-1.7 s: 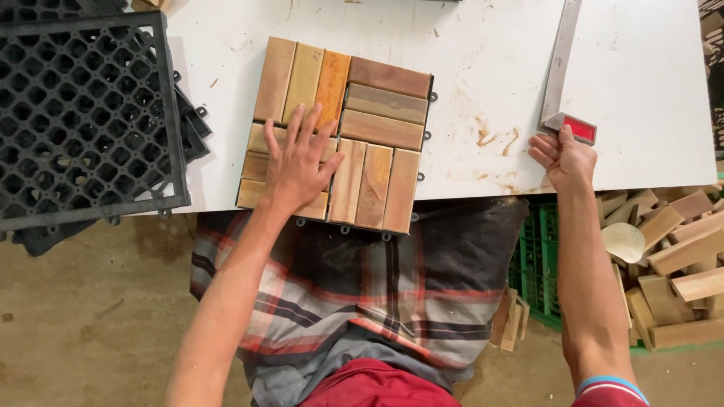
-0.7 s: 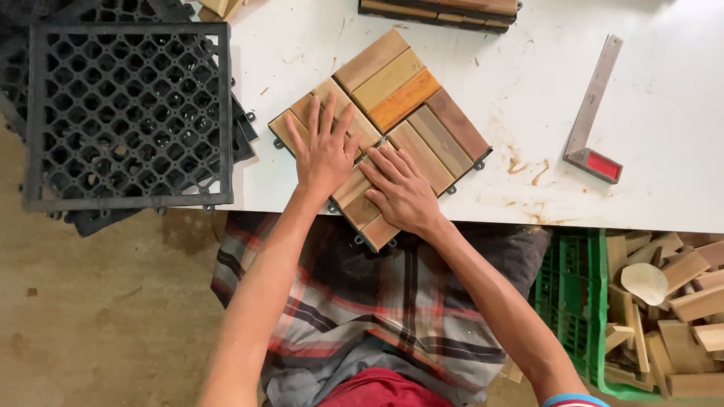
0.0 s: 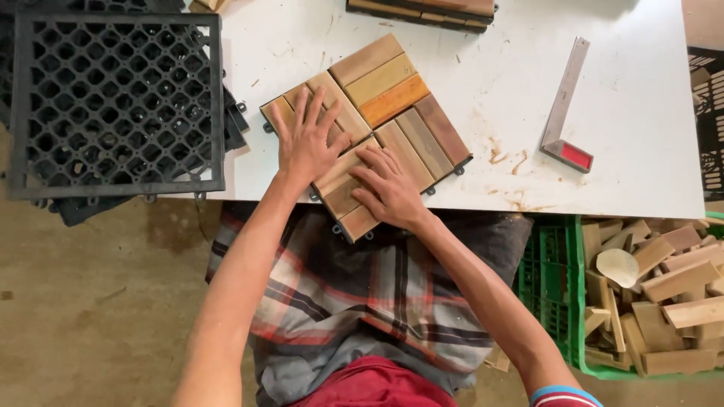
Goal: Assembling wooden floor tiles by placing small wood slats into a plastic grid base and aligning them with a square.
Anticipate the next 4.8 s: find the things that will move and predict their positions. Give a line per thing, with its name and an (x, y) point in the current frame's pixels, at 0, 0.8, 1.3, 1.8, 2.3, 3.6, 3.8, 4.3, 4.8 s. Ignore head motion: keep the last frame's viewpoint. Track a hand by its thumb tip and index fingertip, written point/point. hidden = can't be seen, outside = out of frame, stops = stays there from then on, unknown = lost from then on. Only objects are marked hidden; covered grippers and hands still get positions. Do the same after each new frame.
left hand: (352, 133)/(339, 104) (363, 148)/(361, 131) (357, 146)/(354, 122) (354, 142)/(356, 126) (353, 144)/(355, 127) (354, 148)/(357, 127) (352, 148)/(355, 126) (346, 151)/(355, 128) (310, 168)/(302, 137)
right hand: (351, 193)/(349, 170) (346, 188)/(348, 165) (350, 190)/(352, 167) (375, 147)/(389, 113) (388, 139)/(396, 115) (369, 131)/(373, 111) (360, 125)/(354, 103) (364, 124)/(357, 98) (435, 128)/(444, 109)

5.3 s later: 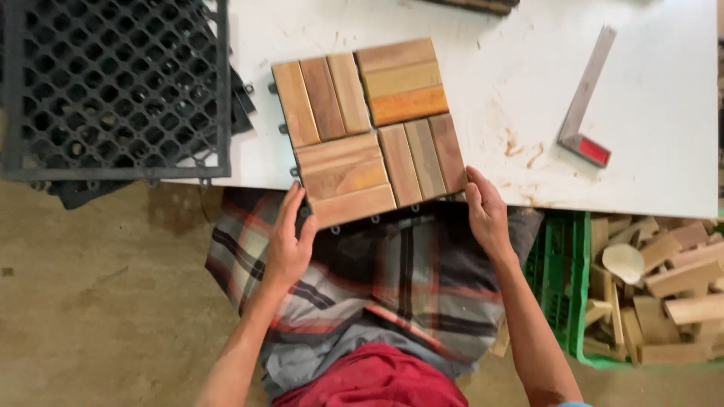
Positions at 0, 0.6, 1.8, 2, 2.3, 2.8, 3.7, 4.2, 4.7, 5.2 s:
wooden slat floor tile: (372, 130) (383, 133) (396, 155) (394, 156) (394, 164) (420, 112) outside outside outside outside
left hand: (312, 219)/(304, 190) (354, 245)/(344, 219) (305, 193)/(299, 197) (309, 193)/(310, 198) (305, 185)/(308, 186) (313, 126)/(324, 164) outside outside outside outside
right hand: (470, 185)/(469, 167) (496, 170)/(514, 152) (473, 230)/(474, 212) (479, 219)/(471, 210) (487, 200)/(458, 207) (520, 164)/(480, 172) outside outside outside outside

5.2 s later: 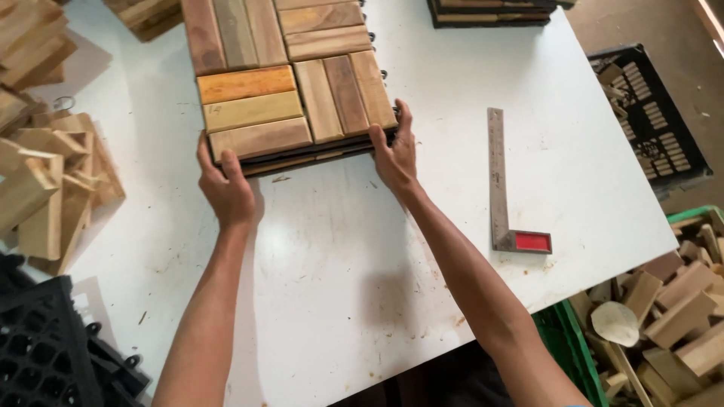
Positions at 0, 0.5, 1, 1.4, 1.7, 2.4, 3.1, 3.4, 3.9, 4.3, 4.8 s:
wooden slat floor tile: (291, 63) (291, 103) (291, 103) (291, 103) (291, 103) (291, 103) (291, 103) hidden hidden hidden hidden
black plastic grid base: (40, 362) (40, 362) (40, 362) (2, 394) (92, 406) (331, 294) (308, 292) (303, 291) (357, 283) stops
left hand: (229, 152)/(203, 132) (264, 216)/(219, 189) outside/(221, 397) outside outside outside (238, 375)/(206, 351) (231, 364)/(205, 339) (585, 393)/(609, 360) (631, 375)/(650, 349) (711, 343)/(669, 293)
right hand: (367, 126)/(395, 97) (407, 127)/(433, 118) (349, 261)/(370, 231) (334, 347)/(333, 319) (353, 396)/(321, 357) (415, 380)/(411, 360) (401, 328)/(418, 300) (401, 338)/(419, 302) (627, 363)/(656, 368) (721, 357)/outside (714, 340)/outside

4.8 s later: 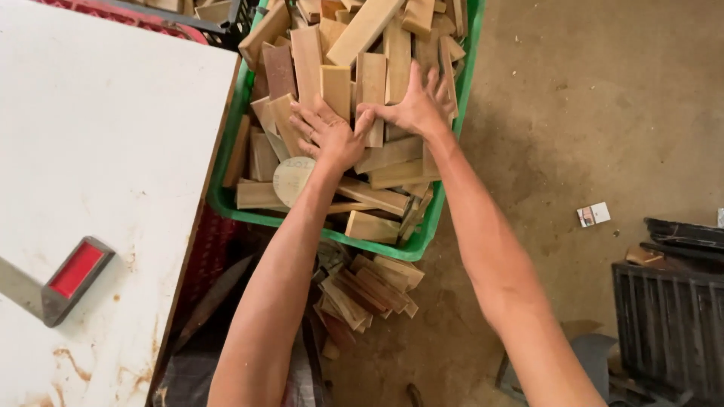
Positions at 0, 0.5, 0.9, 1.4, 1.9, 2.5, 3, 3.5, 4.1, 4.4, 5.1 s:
bunch of wooden slats: (368, 93) (360, 106) (349, 114) (344, 120) (111, 148) (38, 195) (42, 183) stops
left hand: (371, 108)/(314, 96) (362, 119)/(315, 101) (347, 134)/(314, 116) (340, 146)/(313, 127) (119, 181)/(110, 173) (96, 213)/(41, 222) (170, 275)/(89, 267) (266, 206)/(275, 189) (327, 280)/(320, 265) (356, 256)/(348, 228) (368, 195)/(340, 213)
right hand: (361, 110)/(419, 60) (350, 119)/(397, 106) (341, 137)/(392, 104) (341, 146)/(380, 109) (100, 186)/(127, 118) (122, 215)/(136, 168) (116, 211)/(117, 164) (371, 209)/(390, 173) (349, 242)/(351, 232) (411, 224)/(396, 156) (417, 207)/(399, 164)

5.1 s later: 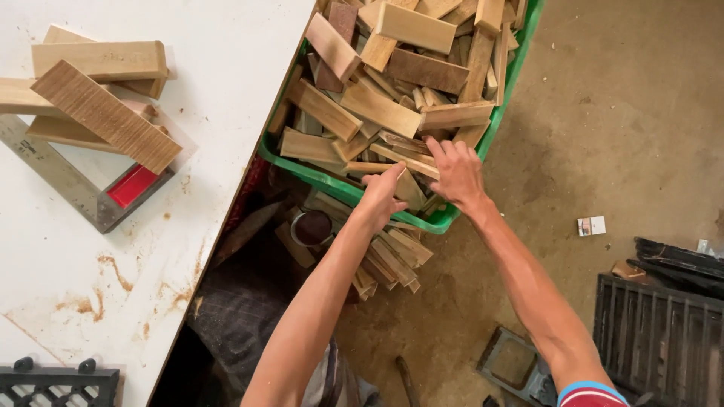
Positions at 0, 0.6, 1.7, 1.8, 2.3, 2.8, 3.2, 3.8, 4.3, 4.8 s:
bunch of wooden slats: (405, 162) (397, 158) (60, 87) (35, 119) (42, 143) stops
bunch of wooden slats: (379, 45) (379, 45) (379, 45) (379, 45) (379, 45) (372, 44) (369, 49) (384, 59) (371, 67) (368, 74)
left hand: (405, 162)/(368, 178) (368, 150)/(379, 173) (1, 126)/(89, 71) outside/(4, 132) (322, 117)/(287, 68) (360, 59)/(316, 52) (355, 52)/(323, 42) (356, 59)/(327, 49) (355, 67)/(323, 55) (360, 78)/(326, 68)
right hand: (438, 186)/(430, 141) (402, 182)/(409, 148) (124, 121)/(57, 44) (78, 152)/(30, 72) (393, 37)/outside (385, 44)/outside (394, 50)/outside (449, 51)/(446, 52) (390, 73)/(439, 41) (377, 86)/(422, 58)

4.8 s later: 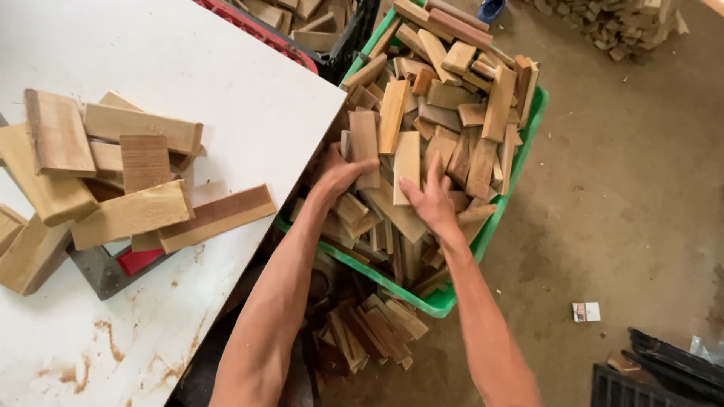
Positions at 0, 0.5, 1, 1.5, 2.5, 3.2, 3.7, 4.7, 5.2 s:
metal try square with red handle: (97, 269) (97, 269) (97, 269) (97, 269) (97, 269) (97, 269) (120, 285) (247, 380) (49, 398)
bunch of wooden slats: (387, 162) (401, 173) (391, 192) (377, 191) outside outside outside outside outside
left hand: (379, 165)/(347, 148) (400, 191)/(361, 150) (410, 204)/(379, 191) (382, 217)/(347, 179) outside outside (61, 266)/outside outside outside
right hand: (396, 177)/(438, 153) (401, 193)/(447, 149) (395, 200)/(425, 164) (373, 218)/(402, 159) (14, 267)/outside (130, 293)/(95, 250) (118, 317)/(93, 281) (311, 404)/(283, 361) (94, 395)/(100, 368)

